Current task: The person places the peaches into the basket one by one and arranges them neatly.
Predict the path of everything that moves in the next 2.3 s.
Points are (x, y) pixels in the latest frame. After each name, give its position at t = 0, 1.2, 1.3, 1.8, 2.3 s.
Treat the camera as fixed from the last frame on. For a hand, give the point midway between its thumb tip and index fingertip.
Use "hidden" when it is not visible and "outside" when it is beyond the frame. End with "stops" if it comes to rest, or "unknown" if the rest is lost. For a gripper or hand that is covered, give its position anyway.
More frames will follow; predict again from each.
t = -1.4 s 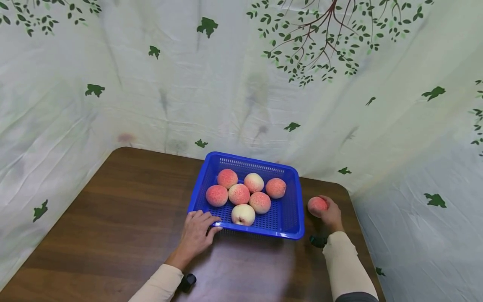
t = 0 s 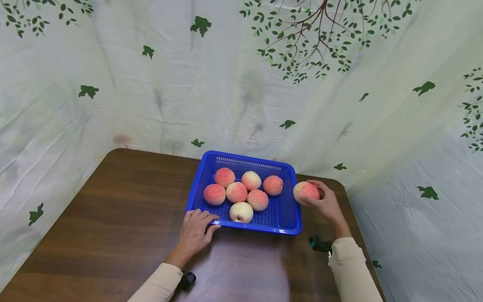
pink and yellow peach: (306, 194) (274, 211) (273, 213) (270, 216) (270, 216)
right hand: (298, 188) (262, 209) (261, 211) (260, 216) (259, 215)

